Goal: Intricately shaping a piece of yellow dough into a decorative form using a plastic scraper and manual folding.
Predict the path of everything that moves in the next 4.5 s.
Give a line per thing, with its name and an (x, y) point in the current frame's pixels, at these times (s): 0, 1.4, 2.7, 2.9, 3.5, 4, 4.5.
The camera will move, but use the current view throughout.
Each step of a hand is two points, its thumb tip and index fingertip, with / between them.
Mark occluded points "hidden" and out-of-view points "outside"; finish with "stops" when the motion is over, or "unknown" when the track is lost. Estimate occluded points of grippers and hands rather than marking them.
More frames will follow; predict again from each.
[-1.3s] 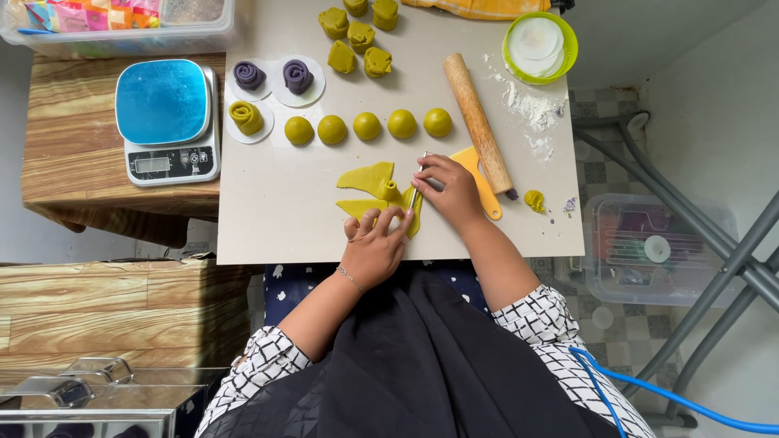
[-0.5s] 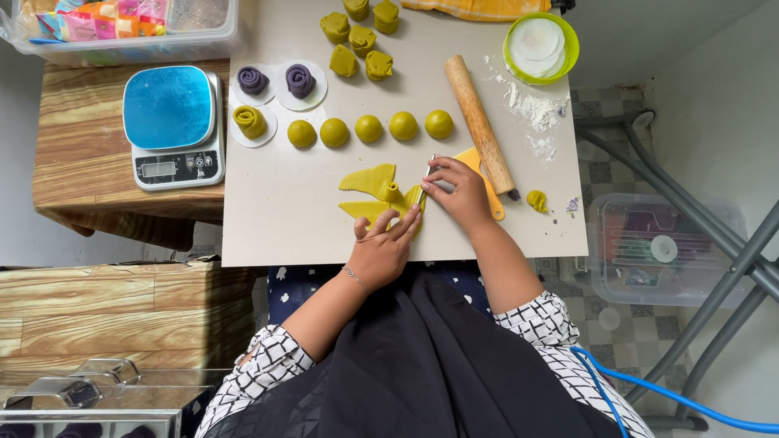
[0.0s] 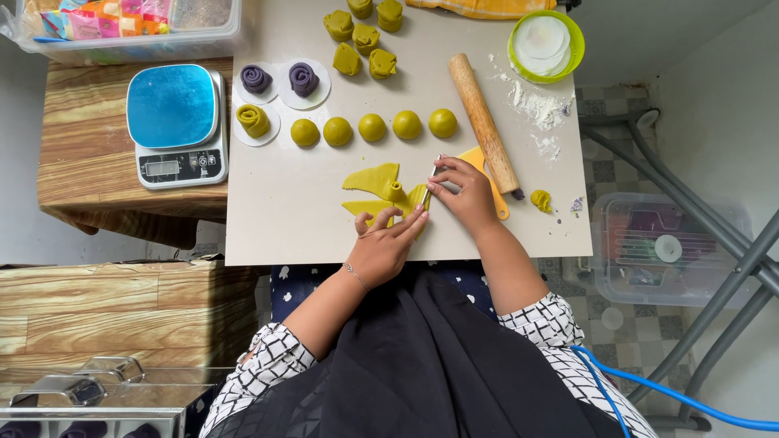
left hand: (405, 238)/(425, 216) (408, 237)/(423, 214) (418, 242)/(435, 219) (409, 241)/(427, 218) (409, 250)/(428, 226) (405, 247)/(421, 214) (425, 252)/(432, 221)
right hand: (428, 185)/(431, 182) (431, 180)/(433, 176) (434, 183)/(441, 173) (436, 184)/(441, 173) (443, 176)/(434, 170) (446, 185)/(423, 185) (440, 185)/(435, 176)

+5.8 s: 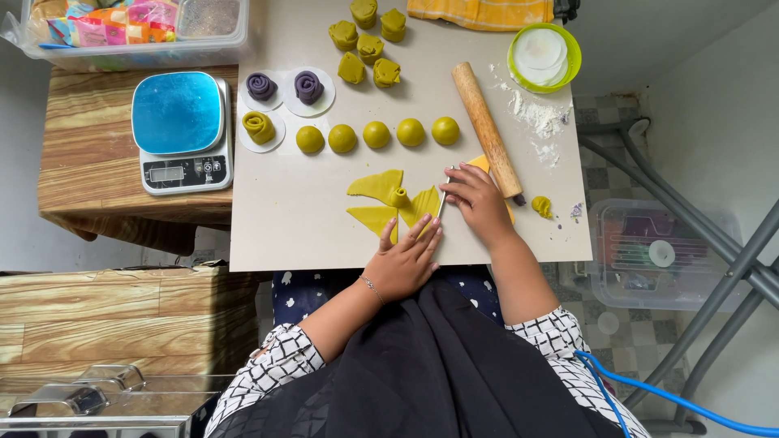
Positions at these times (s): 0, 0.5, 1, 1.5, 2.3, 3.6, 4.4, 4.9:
thin metal rod: (441, 204) (425, 198) (387, 192) (383, 194) (384, 192) (379, 190) stops
left hand: (438, 262)/(443, 230) (406, 239)/(405, 212) (394, 222)/(389, 199) (402, 225)/(389, 197) (423, 242)/(386, 193) (417, 232)/(389, 197) (425, 231)/(384, 192) (425, 229)/(381, 188)
right hand: (444, 197)/(442, 188) (445, 179)/(448, 183) (400, 176)/(406, 179) (411, 182)/(404, 183) (419, 189)/(402, 179) (421, 185)/(401, 176) stops

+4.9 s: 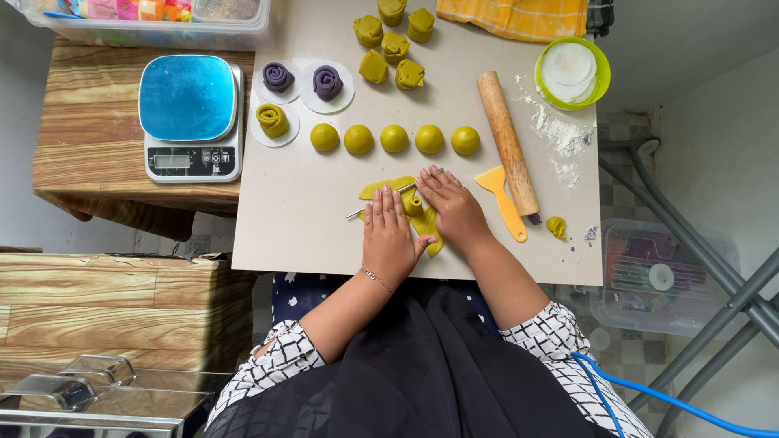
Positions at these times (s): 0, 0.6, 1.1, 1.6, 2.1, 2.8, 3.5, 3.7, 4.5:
left hand: (438, 241)/(396, 195) (437, 236)/(392, 190) (422, 234)/(392, 196) (429, 235)/(393, 197) (422, 224)/(389, 190) (420, 214)/(384, 178) (419, 235)/(397, 203) (421, 237)/(399, 205) (422, 216)/(388, 177)
right hand: (438, 197)/(414, 182) (439, 195)/(412, 179) (446, 195)/(418, 178) (427, 201)/(416, 182) (424, 196)/(412, 178) (420, 184)/(407, 168) (430, 188)/(420, 190) (430, 188)/(421, 191) (444, 191)/(418, 171)

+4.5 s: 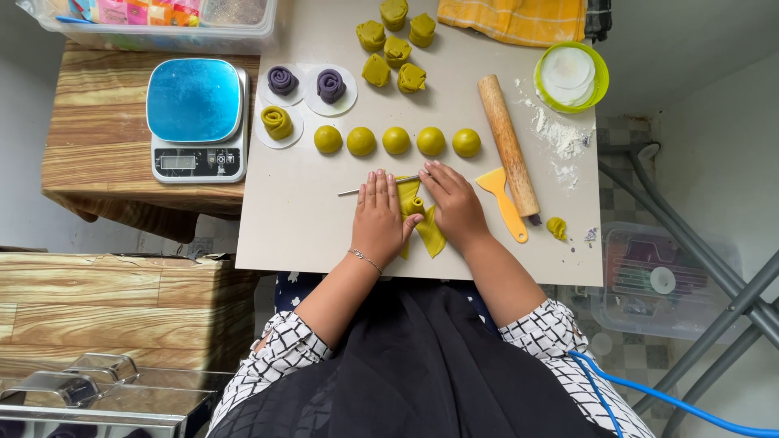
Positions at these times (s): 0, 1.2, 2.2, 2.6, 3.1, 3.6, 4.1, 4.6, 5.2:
thin metal rod: (387, 184) (393, 171) (408, 220) (409, 221) (405, 225) (405, 225) (404, 226) (402, 231) (399, 233)
left hand: (423, 217)/(391, 178) (382, 212)/(365, 173) (417, 252)/(404, 208) (414, 252)/(405, 211) (408, 254)/(401, 218) (423, 258)/(405, 215) (420, 260)/(402, 218) (414, 263)/(399, 225) (361, 217)/(342, 187)
right hand: (446, 192)/(420, 172) (457, 178)/(439, 168) (458, 241)/(437, 226) (445, 247)/(428, 227) (442, 254)/(424, 234) (439, 255)/(422, 235) (430, 260)/(416, 239) (429, 265)/(413, 246) (419, 262)/(409, 235)

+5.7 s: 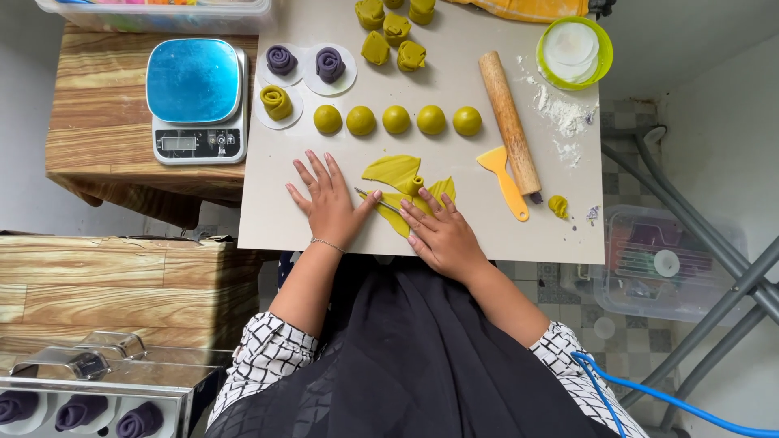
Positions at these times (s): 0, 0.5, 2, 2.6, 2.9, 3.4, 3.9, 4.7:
thin metal rod: (397, 211) (395, 216) (389, 221) (387, 225) (388, 225) (491, 173) (488, 185) (488, 185)
yellow plastic scraper: (503, 180) (503, 180) (503, 180) (503, 180) (503, 180) (503, 180) (508, 179) (520, 205)
left hand: (380, 193)/(327, 155) (376, 203)/(328, 159) (387, 212)/(333, 165) (382, 220)/(333, 168) (377, 218)/(334, 168) (411, 221)/(390, 179) (418, 229)/(392, 181) (413, 232)/(385, 180)
right hand: (410, 238)/(400, 212) (407, 248)/(396, 221) (416, 259)/(402, 234) (425, 252)/(423, 247) (430, 250)/(421, 249) (504, 221)/(503, 211) (520, 212)/(529, 209) (548, 211)/(548, 207)

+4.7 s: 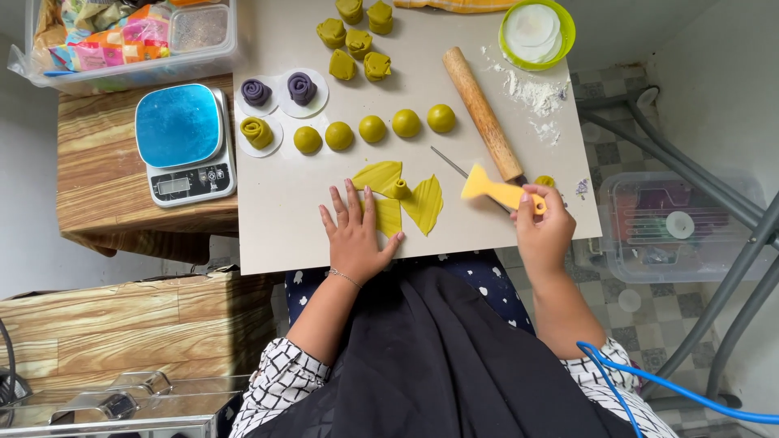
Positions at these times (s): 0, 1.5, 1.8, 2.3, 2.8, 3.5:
yellow plastic scraper: (500, 192) (467, 200) (468, 193) (467, 210) (465, 221) (458, 218)
left hand: (403, 235)/(368, 190) (395, 229)/(373, 192) (395, 228)/(373, 193) (395, 228)/(374, 192) (394, 228)/(376, 194) (436, 237)/(414, 202)
right hand: (528, 194)/(527, 190) (490, 194)/(487, 189) (491, 189)/(488, 184) (488, 204)/(484, 198) (488, 216)/(485, 210) (472, 214)/(467, 211)

